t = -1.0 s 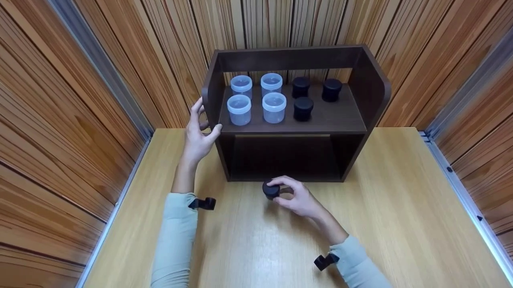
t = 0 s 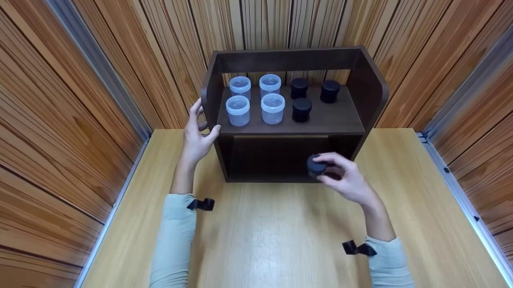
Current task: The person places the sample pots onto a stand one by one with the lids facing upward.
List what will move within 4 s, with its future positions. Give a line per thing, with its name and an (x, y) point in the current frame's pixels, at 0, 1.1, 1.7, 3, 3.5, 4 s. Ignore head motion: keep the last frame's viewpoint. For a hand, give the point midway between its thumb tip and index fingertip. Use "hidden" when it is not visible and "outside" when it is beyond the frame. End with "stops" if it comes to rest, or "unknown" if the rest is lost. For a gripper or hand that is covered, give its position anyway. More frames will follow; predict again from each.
black sample pot: (317, 166) (336, 107) stops
right hand: (321, 170) (338, 110) (335, 107) (338, 113) (342, 127) (336, 149)

